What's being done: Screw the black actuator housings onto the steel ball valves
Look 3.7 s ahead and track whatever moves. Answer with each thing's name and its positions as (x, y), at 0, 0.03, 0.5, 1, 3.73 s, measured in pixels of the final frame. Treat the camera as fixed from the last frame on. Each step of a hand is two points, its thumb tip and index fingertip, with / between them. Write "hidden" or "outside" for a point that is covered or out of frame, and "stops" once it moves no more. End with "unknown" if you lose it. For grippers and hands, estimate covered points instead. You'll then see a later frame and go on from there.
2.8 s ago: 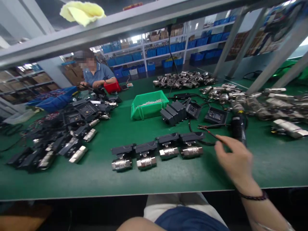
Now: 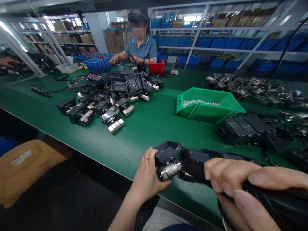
black electric screwdriver: (241, 187) (241, 188) (245, 185) (263, 195) hidden
steel ball valve with black actuator housing: (168, 161) (168, 161) (168, 160) (167, 159) (151, 128)
left hand: (165, 180)/(158, 151) (165, 180)/(158, 150) (165, 180)/(157, 150) (164, 180)/(157, 150) (197, 190)/(188, 147)
right hand: (240, 193)/(261, 188) (237, 191)/(259, 186) (217, 176)/(236, 175) (220, 185)/(229, 173) unknown

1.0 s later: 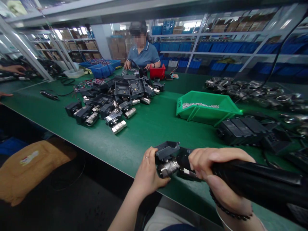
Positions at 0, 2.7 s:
steel ball valve with black actuator housing: (168, 159) (152, 128)
left hand: (165, 179)/(158, 150) (196, 188)/(187, 147)

